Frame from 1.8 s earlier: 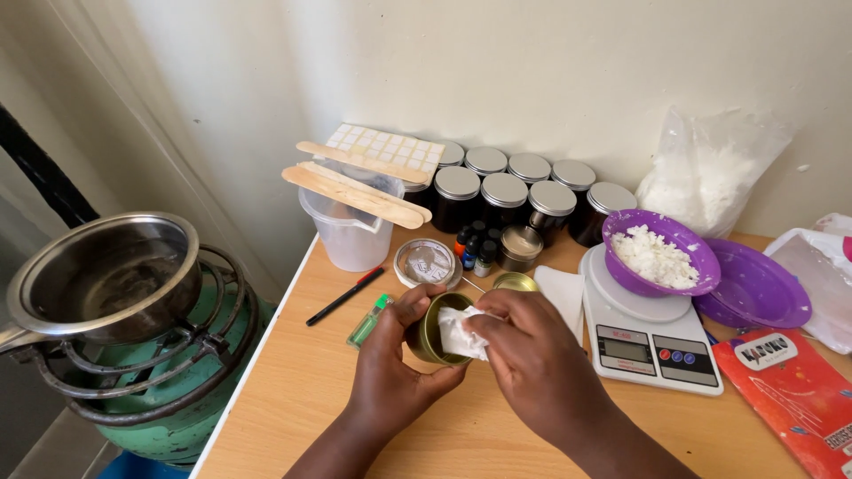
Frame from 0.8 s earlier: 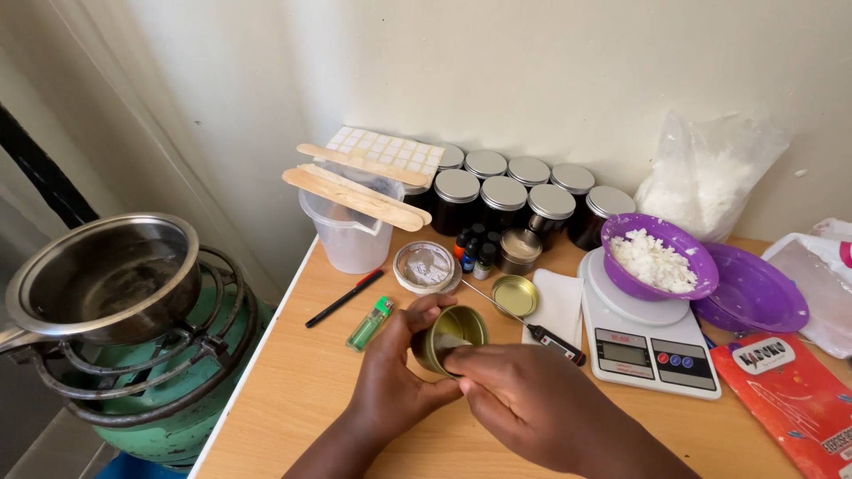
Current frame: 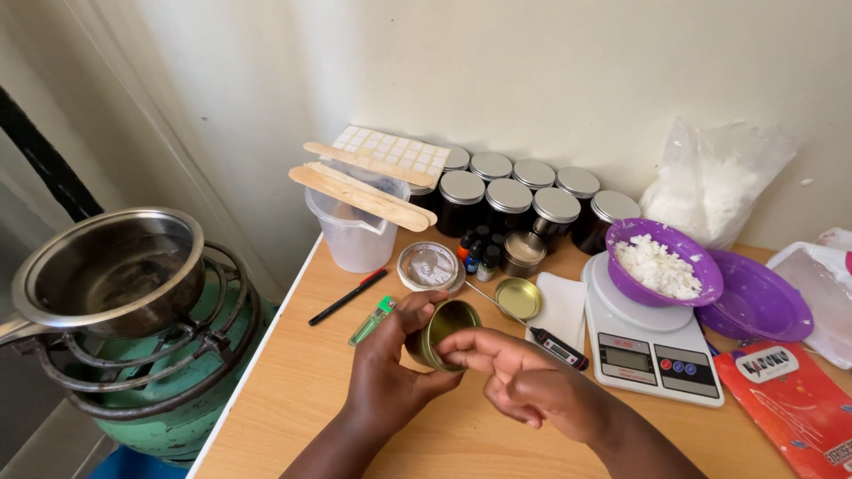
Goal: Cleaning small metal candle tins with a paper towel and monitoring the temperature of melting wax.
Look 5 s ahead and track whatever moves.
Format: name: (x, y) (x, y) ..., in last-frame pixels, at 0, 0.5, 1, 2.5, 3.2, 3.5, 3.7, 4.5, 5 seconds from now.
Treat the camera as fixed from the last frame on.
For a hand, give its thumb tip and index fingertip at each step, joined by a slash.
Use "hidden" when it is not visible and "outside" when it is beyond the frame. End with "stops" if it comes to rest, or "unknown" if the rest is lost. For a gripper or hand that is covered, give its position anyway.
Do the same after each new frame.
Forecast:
small gold metal tin: (446, 333) (457, 340) (458, 343) (454, 346) (415, 316) (427, 322) (436, 328) (431, 325) (432, 319)
crumpled white tissue: hidden hidden (447, 340) hidden (541, 310) (718, 349) (831, 385) outside hidden
left hand: (458, 362)/(435, 314) (477, 364)/(447, 323) (472, 352)/(444, 333) (445, 341)/(442, 328) (438, 334)/(397, 298) (453, 345)/(412, 302) (465, 354)/(421, 310) (462, 344)/(411, 307) (463, 338)/(411, 299)
right hand: (499, 392)/(443, 355) (464, 436)/(447, 337) (503, 373)/(437, 332) (436, 389)/(444, 396) (556, 313)/(541, 294) (737, 365)/(718, 337) (850, 406)/outside outside outside

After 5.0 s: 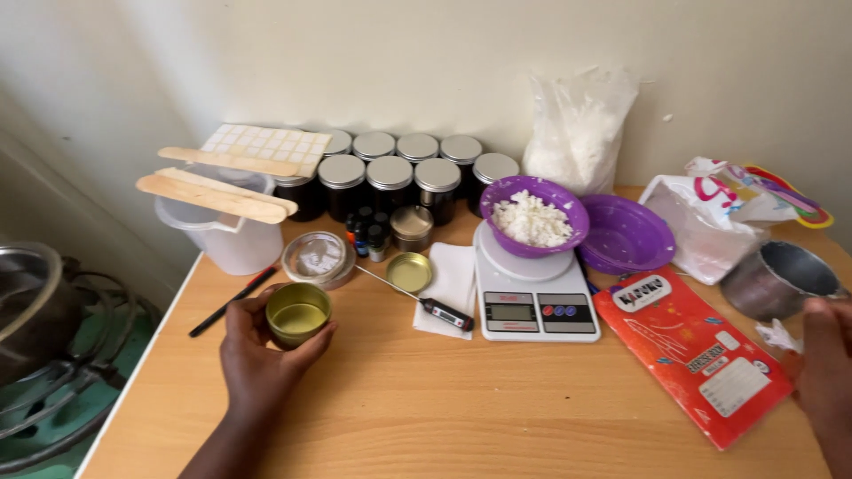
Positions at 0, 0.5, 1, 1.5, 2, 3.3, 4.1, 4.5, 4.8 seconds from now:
small gold metal tin: (298, 314) (197, 301) outside outside outside stops
left hand: (332, 327)/(277, 297) (258, 309)/(187, 272) outside outside outside (85, 301)/(92, 306) outside/(1, 313) outside outside
right hand: (817, 304)/(805, 312) (361, 373)/(367, 380) (37, 439)/(58, 456) (61, 409)/(74, 425) (65, 406)/(75, 421) (146, 355)/(153, 334) (91, 330)/(82, 360) (48, 351)/(59, 381) (49, 352)/(54, 382)

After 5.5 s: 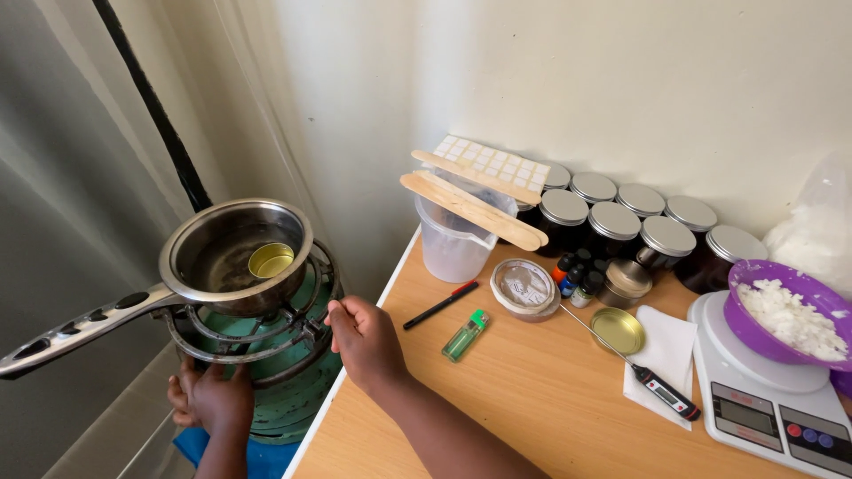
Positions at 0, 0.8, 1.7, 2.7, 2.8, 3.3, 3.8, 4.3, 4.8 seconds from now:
black digital probe thermometer: (659, 387) (659, 387) (659, 387) (659, 387) (659, 387) (631, 360) (633, 373) (569, 306) (541, 300)
left hand: (241, 356)/(229, 355) (238, 358)/(230, 359) (256, 368)/(212, 368) (297, 282)/(343, 289) (301, 286)/(350, 295) (377, 281)/(410, 304) (385, 280)/(413, 309) stops
right hand: (332, 306)/(329, 332) (333, 303)/(330, 331) (333, 304)/(330, 329) (362, 291)/(350, 307) (367, 292)/(351, 304) (610, 354)/(612, 332) (617, 376)/(611, 360) (562, 311)/(556, 301) (551, 292)/(550, 284)

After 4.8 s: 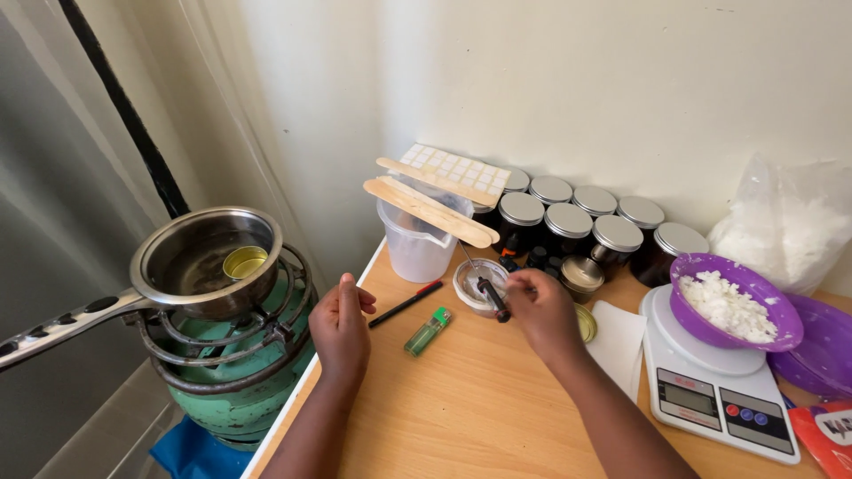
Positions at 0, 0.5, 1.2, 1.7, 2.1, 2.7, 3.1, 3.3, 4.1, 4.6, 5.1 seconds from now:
gold tin lid: (583, 322) (561, 327) (512, 337) stops
folded white paper towel: (616, 346) (616, 346) (584, 311) (537, 435) (556, 450) (530, 386) (518, 371) (519, 372) (543, 391) stops
left hand: (345, 277)/(375, 303) (351, 279)/(376, 310) (438, 325)/(460, 335) (525, 352)/(557, 377) (587, 449)/(561, 437) (530, 362)/(522, 376) (491, 345)/(505, 330) (477, 343)/(494, 327) (512, 358)/(514, 336) (519, 364)/(524, 350) (510, 360)/(518, 351)
right hand: (506, 289)/(507, 282) (554, 352)/(555, 351) (594, 338)/(593, 324) (529, 374)/(533, 385) (533, 367)/(537, 396) (546, 356)/(534, 360) (539, 360)/(538, 359) (555, 363)/(563, 388) (829, 338)/(816, 338) (797, 331)/(790, 330) (773, 326)/(759, 328)

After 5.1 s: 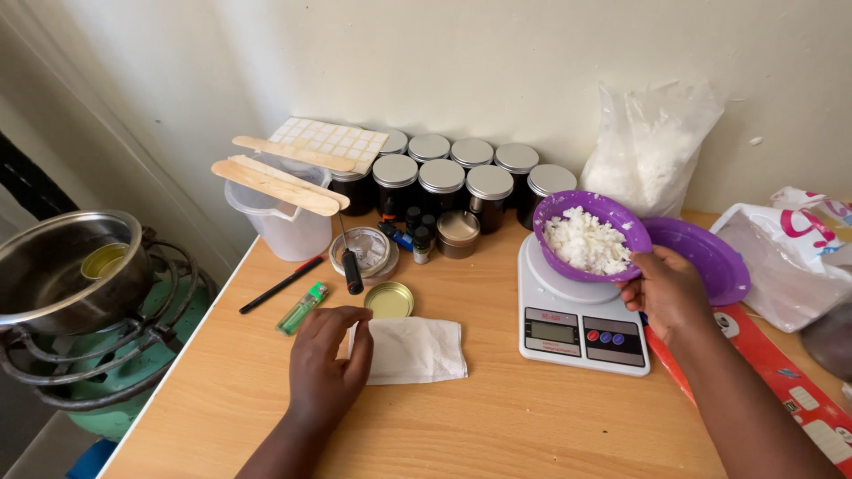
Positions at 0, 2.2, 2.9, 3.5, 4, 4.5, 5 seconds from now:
purple bowl of wax flakes: (591, 238) hidden outside outside outside hidden hidden
left hand: (361, 326)/(370, 315) (538, 459)/(537, 463) (545, 457)/(547, 464) (562, 465)/(560, 471) (567, 446)/(564, 473) (460, 373)/(466, 411) (408, 356)/(404, 330)

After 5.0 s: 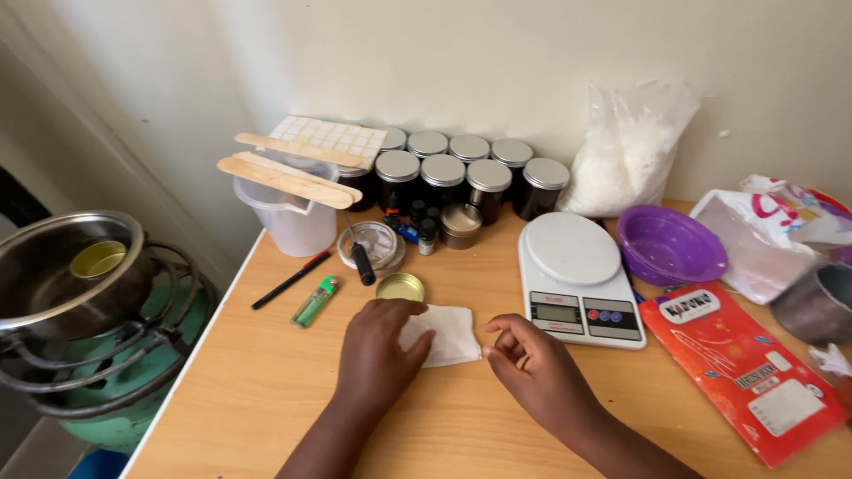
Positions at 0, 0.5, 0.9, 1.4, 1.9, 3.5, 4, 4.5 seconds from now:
folded white paper towel: (439, 334) (441, 333) (437, 326) (463, 326) (430, 354) (425, 364) stops
left hand: (428, 333)/(423, 309) (444, 355)/(439, 334) (414, 312)/(413, 304) (413, 304)/(416, 311) (452, 356)/(450, 305) (432, 337)/(408, 298) (422, 338)/(403, 305) (423, 319)/(408, 306)
right hand: (485, 352)/(485, 338) (475, 355)/(472, 345) (472, 356)/(471, 334) (499, 331)/(504, 302) (491, 413)/(448, 339) unknown

